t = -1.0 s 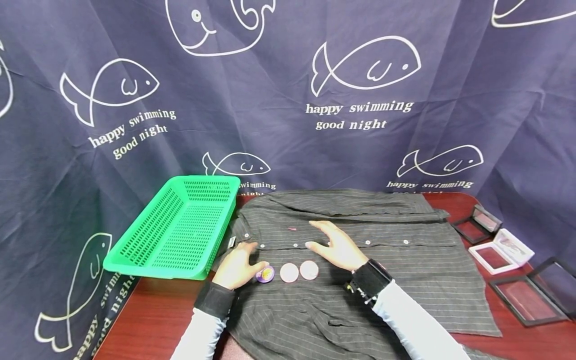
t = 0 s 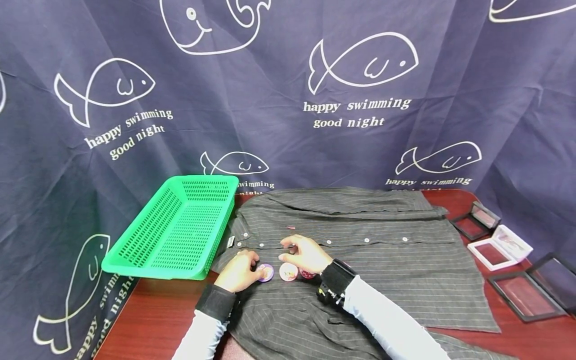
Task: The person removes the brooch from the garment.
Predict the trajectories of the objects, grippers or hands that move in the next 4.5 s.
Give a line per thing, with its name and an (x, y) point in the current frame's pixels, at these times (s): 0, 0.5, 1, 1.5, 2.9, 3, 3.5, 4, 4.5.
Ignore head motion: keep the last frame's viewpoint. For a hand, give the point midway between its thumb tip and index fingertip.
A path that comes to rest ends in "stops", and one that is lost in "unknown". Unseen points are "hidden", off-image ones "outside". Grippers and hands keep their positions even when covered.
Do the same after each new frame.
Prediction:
right hand: (286, 252) (279, 263) (277, 271) (276, 271) (275, 269) (275, 268) (274, 268) (272, 272) (275, 274)

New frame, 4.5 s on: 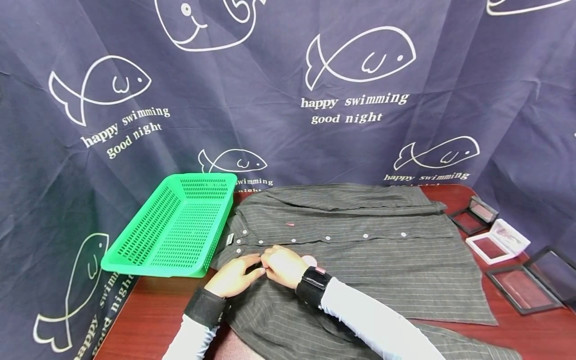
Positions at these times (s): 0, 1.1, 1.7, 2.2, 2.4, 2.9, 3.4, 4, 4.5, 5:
left hand: (271, 265) (269, 274) stops
right hand: (274, 271) (271, 276) (272, 277) (267, 281) (269, 284) stops

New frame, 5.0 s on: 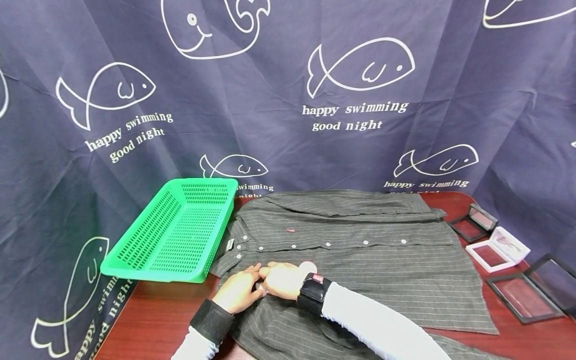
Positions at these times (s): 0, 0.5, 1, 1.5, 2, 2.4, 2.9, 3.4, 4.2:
right hand: (270, 293) (269, 292) (269, 290) (270, 289) (275, 289) (274, 289) (277, 284) (277, 282) (273, 277)

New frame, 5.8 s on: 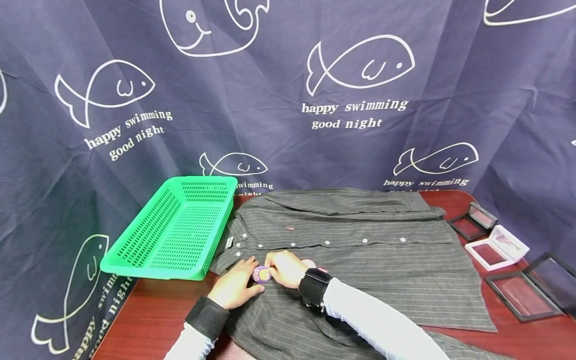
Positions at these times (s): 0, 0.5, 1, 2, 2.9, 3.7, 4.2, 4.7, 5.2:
round purple badge brooch: (262, 274) (261, 276) (262, 277) (272, 265) (312, 232) (341, 220) (339, 221) (337, 221) (333, 222)
left hand: (264, 277) (264, 279) (263, 280) (265, 279) (265, 280) (265, 279) (268, 273) (286, 252) (308, 238)
right hand: (274, 271) (274, 272) (275, 274) (287, 265) (325, 233) (354, 223) (353, 225) (350, 225) (346, 226)

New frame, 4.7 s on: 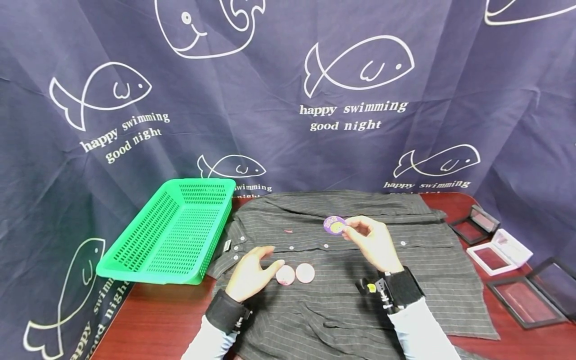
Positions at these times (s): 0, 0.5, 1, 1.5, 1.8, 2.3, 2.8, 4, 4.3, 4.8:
round purple badge brooch: (335, 225) (331, 225) (323, 231) (317, 236) (316, 240) stops
left hand: (283, 256) (306, 242) (312, 236) (313, 239) (312, 239) (311, 244) (306, 244) (306, 240) stops
right hand: (349, 228) (345, 229) (337, 235) (332, 241) (329, 244) (328, 245) (326, 248) (331, 229) (327, 232) (320, 243)

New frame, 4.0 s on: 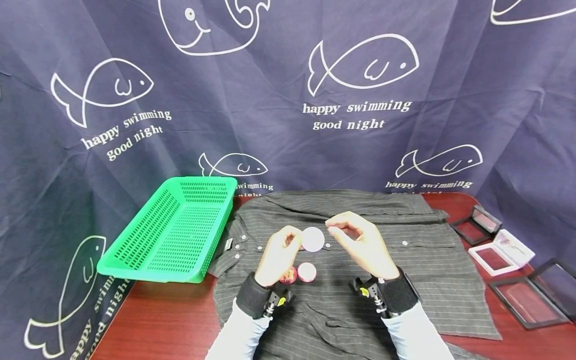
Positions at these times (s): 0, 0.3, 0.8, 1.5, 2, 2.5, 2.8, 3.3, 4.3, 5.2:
right hand: (334, 228) (330, 231) (322, 242) (321, 246) (321, 244) stops

